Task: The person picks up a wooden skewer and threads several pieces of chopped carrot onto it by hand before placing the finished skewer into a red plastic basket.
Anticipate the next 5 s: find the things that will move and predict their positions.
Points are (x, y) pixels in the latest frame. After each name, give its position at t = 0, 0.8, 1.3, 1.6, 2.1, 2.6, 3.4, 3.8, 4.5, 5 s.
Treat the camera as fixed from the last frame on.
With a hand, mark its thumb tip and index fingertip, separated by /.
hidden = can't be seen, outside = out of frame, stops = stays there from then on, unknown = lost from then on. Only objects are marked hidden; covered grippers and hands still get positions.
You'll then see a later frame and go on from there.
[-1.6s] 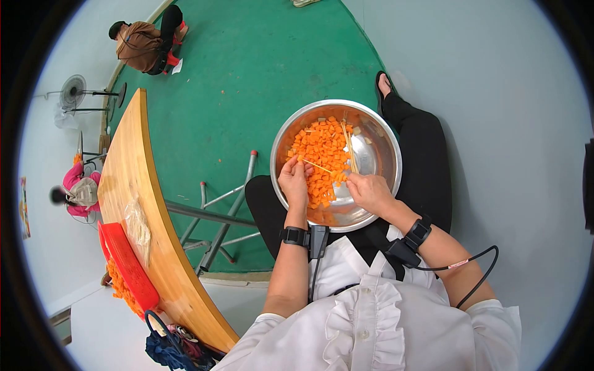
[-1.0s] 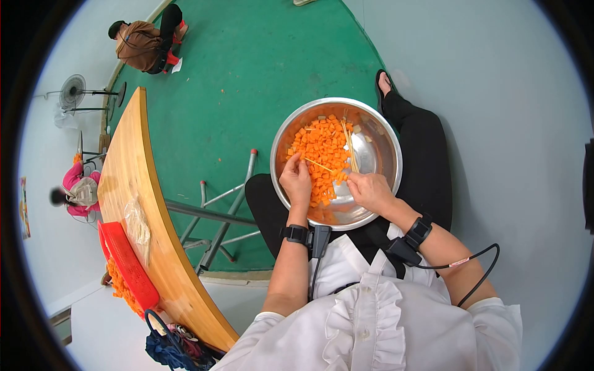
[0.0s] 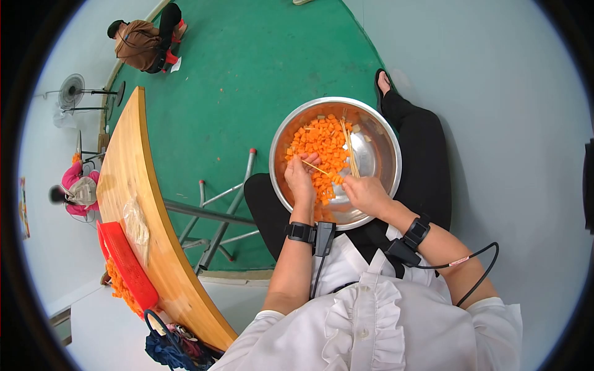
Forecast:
wooden skewer with carrot pieces: (325, 173) (320, 173) (322, 170) (325, 163) (330, 157) (328, 160) (320, 169) stops
chopped carrot piece: (303, 160) (309, 166) (315, 165) (331, 167) (336, 161) hidden hidden hidden hidden hidden
left hand: (295, 154)/(305, 155) (304, 164)/(314, 163) (308, 161)/(320, 160) (324, 163)/(336, 161) (300, 152)/(299, 147) (302, 157)/(299, 154) (295, 158)/(294, 152) stops
right hand: (345, 187)/(349, 187) (339, 190)/(345, 193) (342, 184)/(346, 187) (346, 180)/(348, 184) (349, 173)/(349, 178) (346, 175)/(348, 179) (342, 183)/(345, 186) stops

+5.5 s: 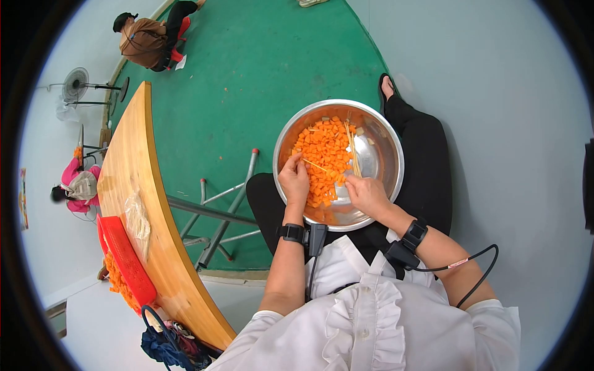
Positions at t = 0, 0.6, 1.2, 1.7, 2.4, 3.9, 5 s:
wooden skewer with carrot pieces: (326, 170) (327, 172) (327, 173) (328, 173) (329, 167) (335, 160) (325, 168)
chopped carrot piece: (302, 158) (305, 158) (306, 161) (308, 161) (322, 165) (339, 162) hidden
left hand: (300, 161)/(300, 153) (302, 162)/(303, 155) (303, 164)/(304, 157) (304, 165)/(305, 158) (318, 168)/(319, 158) (310, 169)/(307, 168) (298, 159)/(296, 154)
right hand: (348, 184)/(351, 187) (349, 185)/(349, 184) (350, 186)/(348, 188) (348, 185)/(348, 191) (349, 177)/(353, 179) (356, 172)/(360, 175) (351, 180)/(355, 181)

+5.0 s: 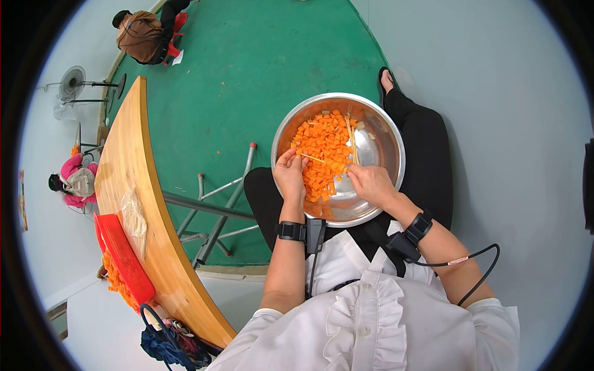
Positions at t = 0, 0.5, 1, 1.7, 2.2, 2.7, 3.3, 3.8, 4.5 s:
wooden skewer with carrot pieces: (325, 162) (325, 163) (326, 164) (322, 165) (324, 166) (321, 171) (319, 161) (330, 151) (337, 156)
chopped carrot piece: (298, 152) (300, 154) (302, 156) (299, 150) (301, 154) (301, 156) (319, 162) (333, 154) hidden
right hand: (351, 175)/(354, 176) (351, 175)/(354, 177) (351, 177)/(356, 179) (347, 181)/(351, 183) (350, 183)/(354, 184) (345, 182)/(344, 189) (344, 178)/(348, 183) (352, 171)/(352, 176) (356, 172)/(357, 177)

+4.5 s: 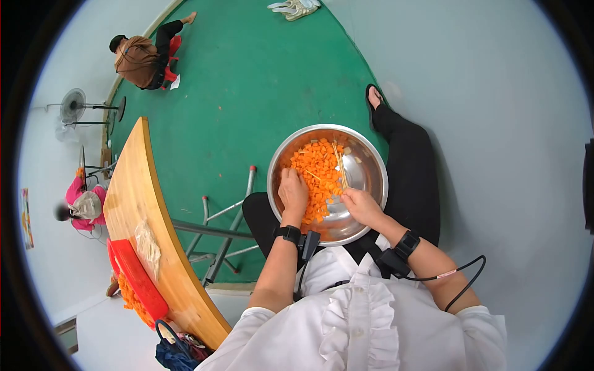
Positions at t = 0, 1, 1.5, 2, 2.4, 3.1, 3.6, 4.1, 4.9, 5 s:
wooden skewer with carrot pieces: (325, 183) (318, 192) (320, 192) (321, 193) (321, 193) (315, 177) (319, 172) (322, 191) stops
left hand: (300, 176)/(297, 173) (303, 188)/(300, 180) stops
right hand: (343, 196)/(344, 200) (339, 203)/(341, 207) (342, 203)/(345, 206) (341, 203)/(344, 207) (341, 204)/(345, 208) (338, 184)/(339, 191) (336, 191)/(337, 195) (342, 196)/(346, 199) (341, 196)/(348, 200) unknown

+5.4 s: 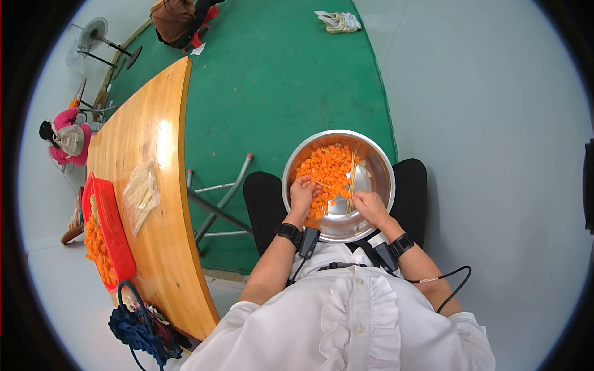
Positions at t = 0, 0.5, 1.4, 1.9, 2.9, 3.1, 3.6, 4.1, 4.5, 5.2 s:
wooden skewer with carrot pieces: (334, 189) (333, 190) (330, 189) (338, 177) (337, 181) (337, 179) (333, 189) stops
left hand: (313, 183)/(310, 177) (311, 184)/(311, 178) (318, 186)/(317, 180) (318, 180)/(315, 165) (308, 183)/(309, 178) (308, 182)/(308, 177) (308, 180)/(309, 175) (308, 180)/(307, 175) (309, 182)/(309, 178) (302, 171)/(308, 170)

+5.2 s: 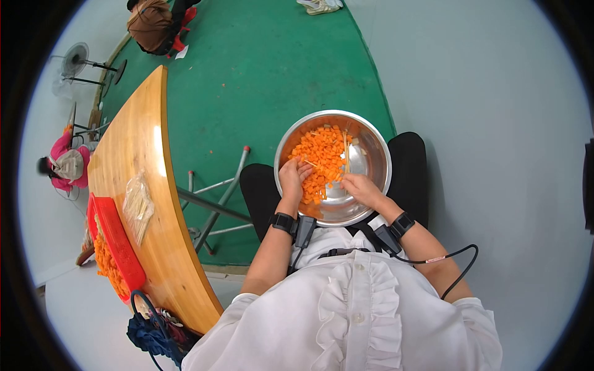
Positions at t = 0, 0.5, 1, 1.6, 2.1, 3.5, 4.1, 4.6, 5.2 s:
chopped carrot piece: (303, 161) (305, 166) (306, 168) (314, 170) (321, 169) hidden hidden hidden hidden
left hand: (293, 158)/(299, 156) (298, 161)/(306, 161) (299, 164)/(307, 163) (308, 166)/(314, 164) (310, 162)/(317, 164) (301, 163)/(300, 157) stops

